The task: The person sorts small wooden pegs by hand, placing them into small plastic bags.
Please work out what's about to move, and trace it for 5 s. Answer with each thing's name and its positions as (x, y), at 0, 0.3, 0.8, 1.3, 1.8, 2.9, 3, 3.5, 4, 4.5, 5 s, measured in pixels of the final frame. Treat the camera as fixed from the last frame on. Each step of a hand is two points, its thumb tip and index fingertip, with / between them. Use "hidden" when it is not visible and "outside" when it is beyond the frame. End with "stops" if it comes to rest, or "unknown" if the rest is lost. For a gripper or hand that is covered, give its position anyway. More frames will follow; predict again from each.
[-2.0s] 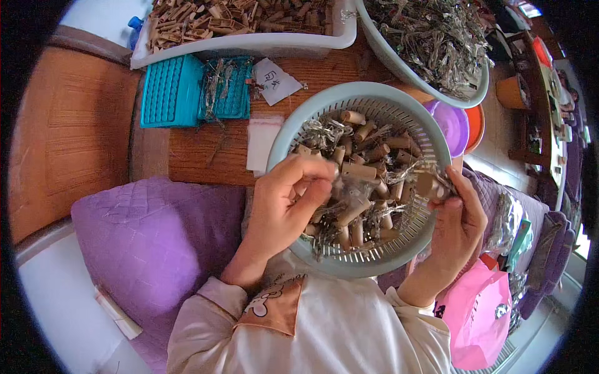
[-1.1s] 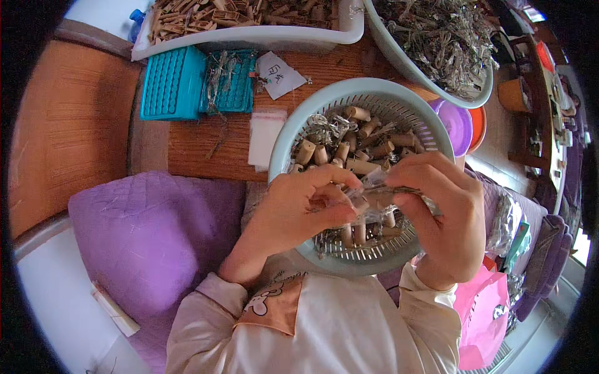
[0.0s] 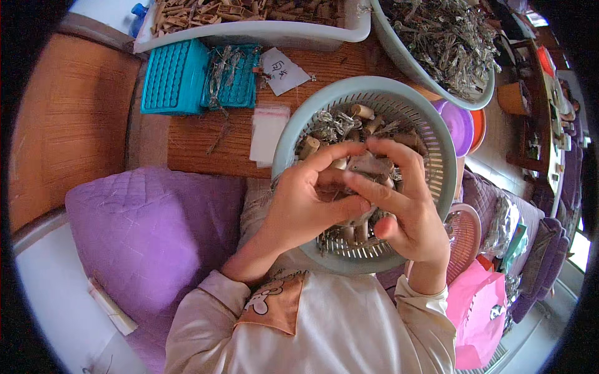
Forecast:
wooden peg with cord: (368, 170) (370, 188) (374, 197) (378, 206) (379, 225) hidden hidden hidden hidden hidden hidden
small clear plastic bag: (369, 169) (361, 179) (367, 189) (372, 199) (379, 222) hidden hidden hidden hidden hidden hidden
wooden peg with cord: (358, 205) (358, 205) (358, 205) (358, 205) (358, 205) (358, 205) (356, 208) (457, 190) (452, 176) (406, 171) (426, 173)
small clear plastic bag: hidden hidden hidden hidden hidden (271, 134) (271, 134) (268, 135) (245, 142) (383, 224) (361, 174)
left hand: (369, 202)/(359, 149) (370, 203)/(358, 144) (359, 192)/(368, 174) (227, 120)/(220, 109) (364, 198)/(362, 192) (258, 135)/(245, 133) (258, 135)/(247, 132) (247, 137)/(243, 135) (237, 164)/(243, 134) (363, 218)/(361, 206) (341, 186)/(335, 163)
right hand: (361, 235)/(358, 170) (372, 200)/(369, 153) (367, 202)/(366, 174) (397, 201)/(387, 185) (413, 208)/(387, 200) (383, 217)/(382, 192) (364, 227)/(359, 205) (466, 200)/(462, 188) (462, 187)/(463, 174) (400, 187)/(418, 161) (438, 189)/(428, 167)

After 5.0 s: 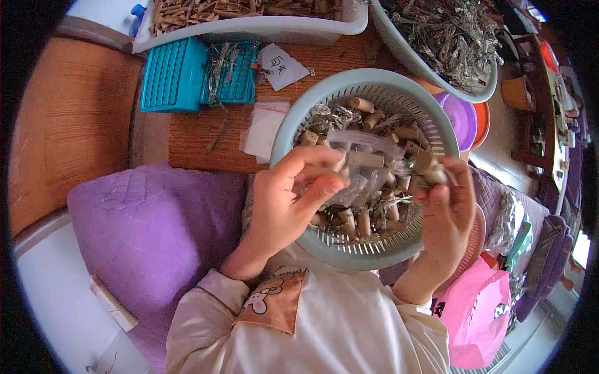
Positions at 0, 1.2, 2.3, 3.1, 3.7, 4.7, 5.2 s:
wooden peg with cord: (428, 166) (376, 194) hidden hidden (369, 208) (423, 214) (469, 243)
small clear plastic bag: (360, 168) (366, 195) (367, 228) (355, 230) (367, 209) (420, 215) (466, 242)
left hand: (339, 180)/(333, 157) (370, 222)/(368, 171) (364, 186)/(381, 174) (357, 192)/(363, 178) (351, 200)/(354, 174) (254, 112)/(271, 148) unknown
right hand: (440, 183)/(429, 160) (392, 198)/(404, 179) (370, 200)/(367, 169) (368, 207)/(361, 189) (390, 209)/(381, 187) (474, 214)/(442, 218) (480, 243)/(487, 230)

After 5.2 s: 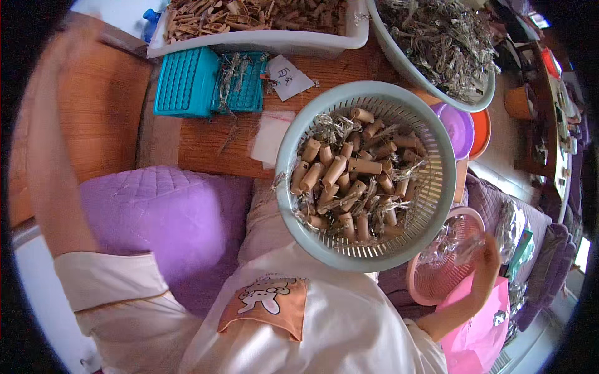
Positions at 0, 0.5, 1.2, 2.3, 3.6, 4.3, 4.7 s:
wooden peg with cord: (365, 166) (367, 164) (479, 147) (422, 186) (411, 169) (412, 168) (383, 183)
small clear plastic bag: hidden hidden hidden hidden (271, 139) (260, 130) (318, 174)
right hand: (478, 249)/(485, 237) (380, 177)/(376, 152) (492, 162)/(475, 129) (402, 206)/(407, 176) (419, 178)/(414, 158) (419, 179)/(415, 158) (401, 196)/(411, 168)

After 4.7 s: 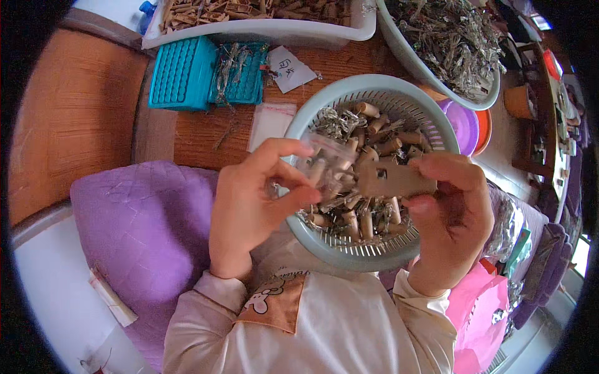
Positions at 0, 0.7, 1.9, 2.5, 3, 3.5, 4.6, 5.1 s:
wooden peg with cord: (395, 180) (370, 193) (382, 183) hidden hidden (371, 208) hidden hidden
small clear plastic bag: (323, 168) (359, 193) (385, 172) (389, 173) (379, 182) (373, 205) (454, 244) hidden
left hand: (313, 190)/(301, 153) (357, 217)/(356, 171) (372, 186)/(369, 146) (372, 200)/(375, 175) (360, 183)/(371, 175) (359, 192)/(367, 170) (253, 133)/(238, 126) (258, 133)/(250, 130)
right hand: (412, 194)/(423, 165) (391, 190)/(392, 173) (398, 173)/(385, 161) (383, 180)/(381, 162) (372, 204)/(373, 182) (400, 205)/(392, 188) (472, 233)/(475, 238) (394, 197)/(389, 171)

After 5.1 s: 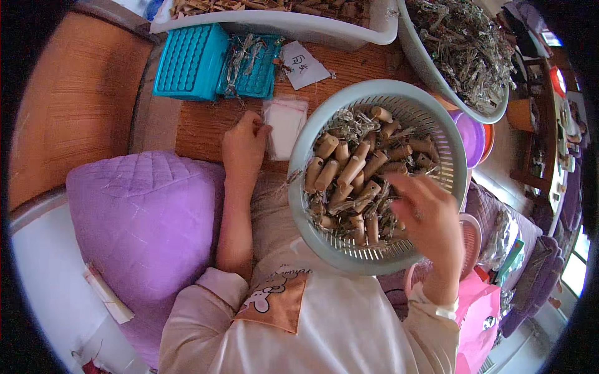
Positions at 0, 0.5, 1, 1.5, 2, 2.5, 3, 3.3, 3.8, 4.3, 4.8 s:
wooden peg with cord: (351, 171) (358, 180) (453, 174) (421, 188) (455, 172) (454, 181) (417, 189) (408, 198) (374, 206) (359, 188) (388, 194)
small clear plastic bag: (284, 127) (281, 127) (258, 157) (405, 226) (388, 162) (396, 182) (391, 193) (388, 196) (375, 207) (376, 195) (411, 182)
left hand: (268, 128)/(259, 124) (263, 126)/(260, 123) (257, 177)/(280, 144) (383, 221)/(386, 209) (364, 180)/(360, 154) (370, 203)/(369, 171) (370, 212)/(373, 175) (383, 220)/(385, 180) (385, 230)/(388, 185) (387, 214)/(386, 158) (411, 172)/(405, 120)
right hand: (405, 204)/(402, 178) (361, 199)/(362, 173) (457, 182)/(467, 165) (426, 203)/(435, 174) (449, 191)/(457, 170) (454, 197)/(476, 178) (431, 198)/(438, 178) (422, 201)/(427, 182) (387, 233)/(402, 200) (392, 202)/(387, 171) (425, 173)/(416, 156)

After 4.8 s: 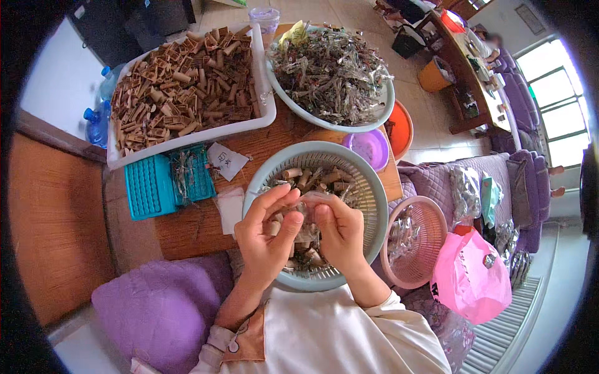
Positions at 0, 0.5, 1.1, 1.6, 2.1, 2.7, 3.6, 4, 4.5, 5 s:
wooden peg with cord: (304, 229) (293, 220) (283, 228) (273, 235) (280, 241) hidden hidden hidden hidden hidden
small clear plastic bag: (307, 217) (296, 205) (283, 221) (277, 228) (283, 239) (391, 227) hidden hidden hidden hidden
wooden peg with cord: (292, 173) (292, 173) (292, 173) (292, 173) (292, 173) (292, 173) (289, 181) (327, 168) (307, 184) (291, 189)
small clear plastic bag: (231, 209) (231, 209) (231, 209) (231, 209) (231, 209) (231, 209) (231, 209) (233, 212) (207, 200) (233, 207)
left hand: (298, 214)/(282, 187) (284, 211)/(264, 189) (266, 205)/(268, 202) (247, 219)/(253, 223) (268, 212)/(268, 213) (203, 193)/(200, 200) (229, 215)/(219, 213) (222, 215)/(219, 212) (213, 220)/(218, 208) (228, 213)/(227, 209)
right hand: (314, 207)/(304, 200) (305, 202)/(294, 191) (294, 228)/(281, 213) (301, 220)/(288, 208) (303, 221)/(283, 212) (410, 187)/(412, 203) (291, 182)/(293, 175) (335, 172)/(334, 176) (313, 197)/(324, 191) (304, 204)/(310, 199)

